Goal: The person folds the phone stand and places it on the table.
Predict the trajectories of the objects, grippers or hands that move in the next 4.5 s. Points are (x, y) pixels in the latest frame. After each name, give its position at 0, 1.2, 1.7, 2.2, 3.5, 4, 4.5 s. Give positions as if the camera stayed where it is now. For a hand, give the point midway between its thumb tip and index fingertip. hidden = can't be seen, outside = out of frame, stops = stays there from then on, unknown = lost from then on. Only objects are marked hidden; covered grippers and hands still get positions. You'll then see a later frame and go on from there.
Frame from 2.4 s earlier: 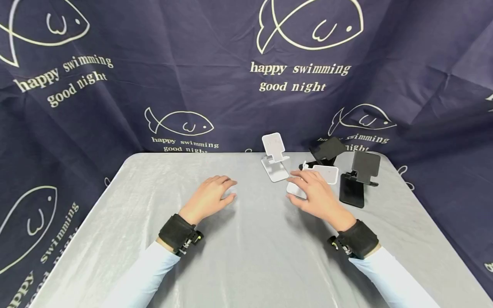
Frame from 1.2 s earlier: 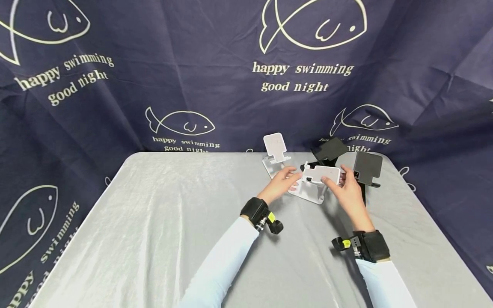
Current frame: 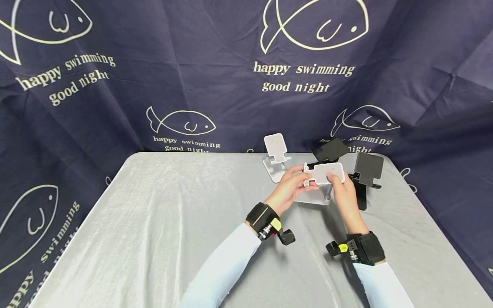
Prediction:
white folding phone stand: (320, 182) (279, 190) (273, 185) (265, 181) (263, 181) stops
left hand: (307, 173) (262, 187) (244, 170) (262, 173) (255, 175) stops
right hand: (328, 174) (274, 163) (266, 157) (256, 151) (260, 155) (252, 172) (253, 177)

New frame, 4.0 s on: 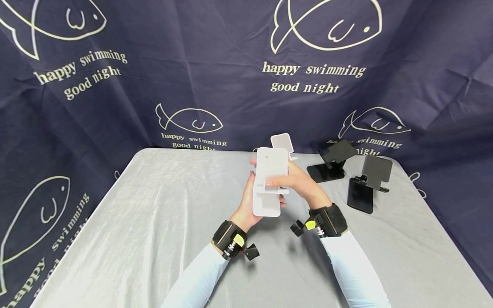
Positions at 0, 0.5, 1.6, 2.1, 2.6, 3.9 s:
white folding phone stand: (270, 182) (270, 184) (268, 189) (268, 189) (267, 189) (265, 196)
right hand: (259, 171) (260, 175) (258, 171) (258, 171) (263, 144) (255, 178)

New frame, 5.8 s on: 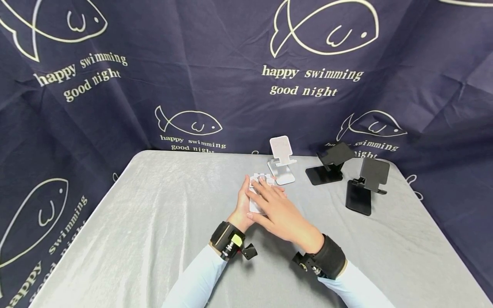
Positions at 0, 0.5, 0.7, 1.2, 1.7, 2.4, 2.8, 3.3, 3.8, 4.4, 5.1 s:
white folding phone stand: (261, 193) (264, 194) (266, 195) (268, 196) (273, 194) (280, 195) (303, 197) (328, 203) (326, 210) stops
right hand: (245, 204) (271, 179) (272, 182) (274, 186) (278, 182) (285, 183) (307, 184) (331, 191) (329, 200) (330, 203) (330, 205)

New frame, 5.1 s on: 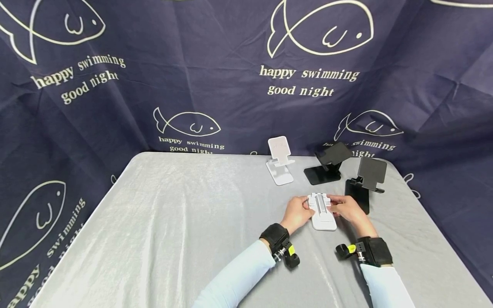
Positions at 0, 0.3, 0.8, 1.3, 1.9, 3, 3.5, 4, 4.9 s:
white folding phone stand: (280, 160) (280, 160) (280, 160) (280, 160) (281, 160) (278, 164) (273, 172) (271, 175) (269, 174)
left hand: (311, 209) (310, 208) (294, 190) (262, 150) (268, 150) (266, 152) (261, 157) (259, 160) (250, 164)
right hand: (328, 205) (327, 203) (319, 191) (300, 154) (286, 149) (281, 155) (276, 163) (274, 166) (273, 166)

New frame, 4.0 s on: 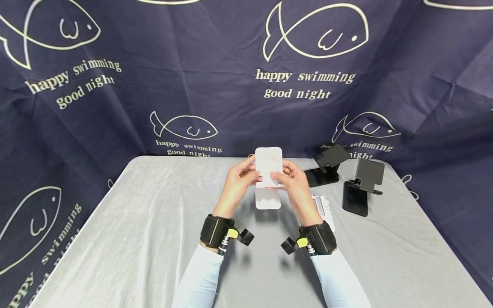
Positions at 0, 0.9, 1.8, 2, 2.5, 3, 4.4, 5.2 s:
left hand: (256, 163) (247, 167) (258, 172) (258, 172) (257, 173) (257, 173) (260, 176) (260, 177)
right hand: (271, 169) (270, 169) (269, 170) (275, 167) (280, 148) (257, 173) (256, 168) (256, 169)

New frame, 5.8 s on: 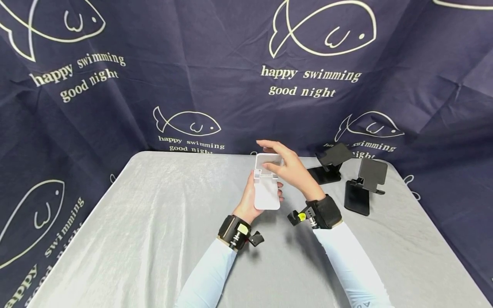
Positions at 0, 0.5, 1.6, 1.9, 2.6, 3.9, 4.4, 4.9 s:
white folding phone stand: (267, 182) (267, 184) (263, 192) (262, 189) (263, 189) (263, 188) (265, 189) (268, 189)
right hand: (259, 154) (260, 162) (258, 178) (256, 187) (255, 204) (277, 175) (271, 182) (274, 180)

